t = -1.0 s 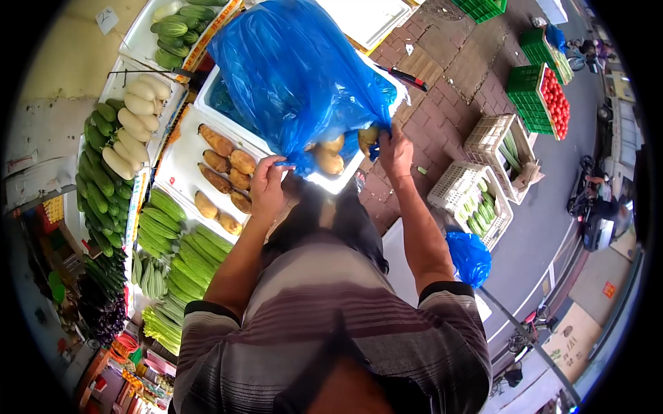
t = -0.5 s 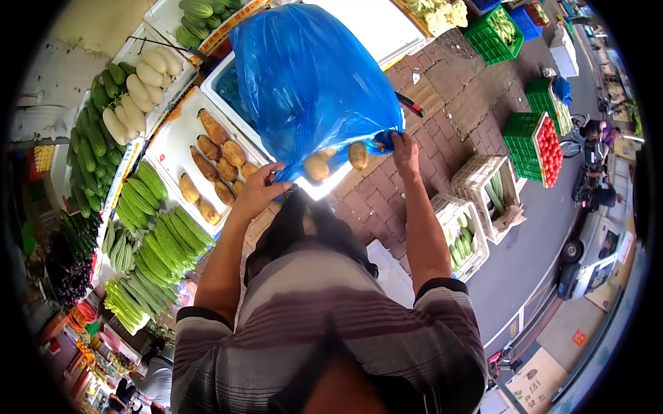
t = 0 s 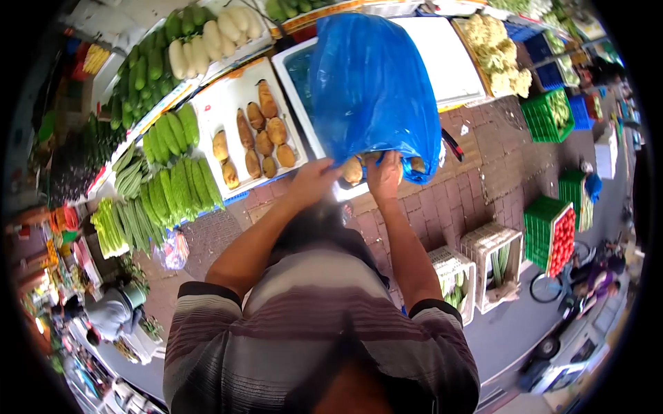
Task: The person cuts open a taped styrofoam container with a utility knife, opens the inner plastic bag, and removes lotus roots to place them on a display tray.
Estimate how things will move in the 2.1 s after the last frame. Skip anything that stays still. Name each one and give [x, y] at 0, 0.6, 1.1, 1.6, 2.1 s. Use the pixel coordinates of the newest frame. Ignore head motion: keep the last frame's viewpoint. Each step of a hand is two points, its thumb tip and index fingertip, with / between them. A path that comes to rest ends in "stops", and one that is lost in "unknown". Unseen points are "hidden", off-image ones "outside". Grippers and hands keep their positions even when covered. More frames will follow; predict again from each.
long four-segment lotus root: [373, 160] [371, 165] [375, 237] [290, 236] [224, 140]
left hand: [339, 171]/[336, 176] [336, 173]/[333, 177] [327, 175]/[330, 175] [283, 179]/[280, 157] [210, 248]/[210, 247]
right hand: [372, 156]/[385, 146] [376, 146]/[380, 133] [361, 307]/[368, 280] [304, 288]/[307, 267] [229, 164]/[238, 149]

